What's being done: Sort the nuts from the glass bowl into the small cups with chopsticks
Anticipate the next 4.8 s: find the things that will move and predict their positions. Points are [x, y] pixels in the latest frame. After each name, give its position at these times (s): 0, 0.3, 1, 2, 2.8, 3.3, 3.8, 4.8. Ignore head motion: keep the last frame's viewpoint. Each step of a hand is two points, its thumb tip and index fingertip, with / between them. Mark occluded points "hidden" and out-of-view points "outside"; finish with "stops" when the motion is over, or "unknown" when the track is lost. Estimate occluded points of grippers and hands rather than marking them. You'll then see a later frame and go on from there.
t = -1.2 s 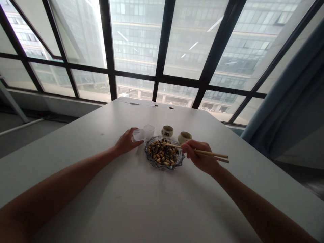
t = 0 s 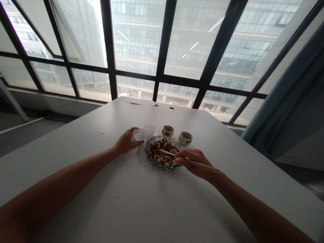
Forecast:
pair of wooden chopsticks: [189, 161] [194, 151] [193, 147] [191, 145] [185, 140] [165, 135] [167, 137] [191, 149]
right hand: [176, 159]/[176, 161] [184, 145]/[182, 152] [194, 138]/[189, 145] [194, 138]/[188, 144] [176, 133]/[173, 141] [153, 130]/[154, 137] [157, 133]/[158, 140] [189, 140]/[182, 148]

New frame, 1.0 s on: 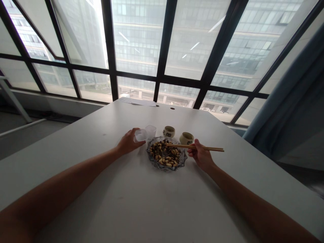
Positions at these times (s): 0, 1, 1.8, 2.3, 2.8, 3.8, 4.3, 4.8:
pair of wooden chopsticks: [194, 147] [193, 146] [186, 141] [167, 136] [169, 138] [193, 150] stops
right hand: [196, 139]/[191, 145] [195, 138]/[189, 145] [178, 134]/[175, 142] [155, 131]/[156, 137] [158, 134]/[160, 141] [190, 140]/[184, 148] [191, 140]/[185, 148] [197, 141]/[190, 148]

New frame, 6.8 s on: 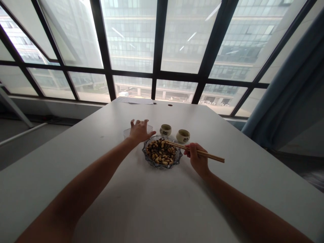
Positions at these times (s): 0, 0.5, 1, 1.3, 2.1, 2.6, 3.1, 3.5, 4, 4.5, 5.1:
pair of wooden chopsticks: [194, 151] [192, 154] [192, 155] [193, 152] [195, 149] [196, 143] [194, 157] [192, 156] [205, 142] [205, 144] [201, 145]
pale green ceramic cup with black characters: [166, 130] [166, 130] [166, 130] [166, 130] [166, 130] [166, 130] [166, 130] [166, 130] [166, 130] [169, 125] [173, 127]
left hand: [155, 132]/[149, 121] [150, 130]/[151, 118] [152, 130]/[153, 118] [151, 131]/[146, 121] [151, 132]/[147, 125] [138, 135]/[129, 124] [136, 139]/[132, 125] [138, 139]/[133, 126] [158, 129]/[154, 120] [169, 134]/[169, 121] [173, 135]/[176, 121]
right hand: [191, 143]/[185, 148] [185, 149]/[182, 151] [186, 149]/[182, 152] [189, 144]/[184, 150] [186, 141]/[184, 151] [195, 132]/[189, 142] [186, 148]/[182, 153] [185, 148]/[180, 153] [207, 132]/[197, 139] [203, 135]/[195, 140] [195, 136]/[190, 138]

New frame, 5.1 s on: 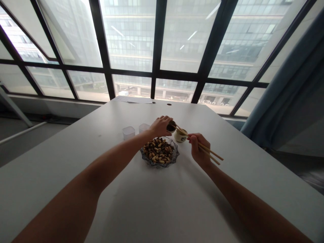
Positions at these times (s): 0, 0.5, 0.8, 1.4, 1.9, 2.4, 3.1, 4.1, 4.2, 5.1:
pair of wooden chopsticks: [197, 144] [200, 153] [187, 149] [185, 149] [190, 151] [190, 156] [190, 151] [189, 155] [190, 154] [189, 149]
pale green ceramic cup with black characters: [171, 126] [163, 129] stops
left hand: [171, 134]/[174, 120] [167, 134]/[161, 125] [166, 129]/[161, 119] [134, 131]/[127, 123] [136, 134]/[127, 124] [137, 137]/[128, 128] [138, 140]/[131, 130] [138, 142]/[133, 130] stops
right hand: [192, 135]/[188, 137] [187, 142]/[188, 155] [176, 143]/[177, 154] [179, 140]/[178, 153] [187, 143]/[180, 149] [183, 148]/[179, 154] [186, 143]/[180, 150] [180, 147]/[177, 154] [182, 145]/[178, 153] [189, 137]/[187, 147]

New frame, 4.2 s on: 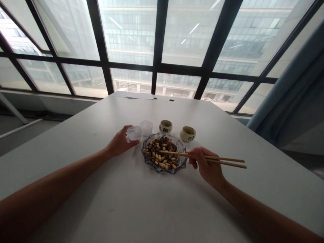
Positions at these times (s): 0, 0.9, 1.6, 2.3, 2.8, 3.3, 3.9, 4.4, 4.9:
pair of wooden chopsticks: [202, 158] [199, 150] [197, 150] [202, 159] [204, 164] [196, 166] [201, 149] [201, 147] [203, 154]
left hand: [139, 141]/[133, 128] [137, 140]/[135, 128] [138, 142]/[135, 128] [139, 142]/[135, 129] [139, 142]/[135, 129] [139, 142]/[135, 129] [139, 142]/[135, 129] [137, 140]/[131, 126] [137, 136]/[128, 123]
right hand: [194, 147]/[187, 155] [199, 136]/[197, 148] [197, 141]/[192, 147] [190, 152]/[187, 153] [194, 156]/[187, 158] [183, 160]/[179, 159] [196, 140]/[192, 145] [199, 138]/[193, 144] [196, 145]/[191, 148]

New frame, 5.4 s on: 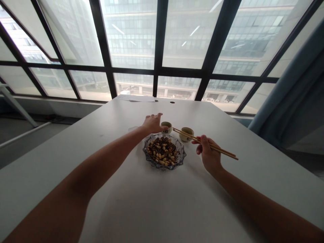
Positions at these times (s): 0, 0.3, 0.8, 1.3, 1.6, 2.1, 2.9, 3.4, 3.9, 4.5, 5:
pair of wooden chopsticks: [205, 143] [206, 143] [202, 144] [204, 149] [198, 151] [204, 145] [187, 155] [192, 153] [191, 155] [191, 156] [190, 157]
pale green ceramic cup with black characters: [167, 128] [168, 127] [178, 125] [167, 128] stops
left hand: [168, 128]/[162, 114] [170, 134]/[166, 126] [177, 133]/[179, 120] [171, 133]/[164, 126] [168, 130]/[163, 120] [140, 134]/[135, 123] stops
right hand: [202, 135]/[197, 140] [203, 135]/[197, 139] [196, 138]/[193, 139] [197, 139]/[190, 146] [187, 143]/[186, 150] [194, 135]/[192, 148] [175, 151]/[177, 153] [181, 144]/[181, 150] [180, 146]/[181, 154] [178, 148]/[181, 153] [180, 150]/[180, 154]

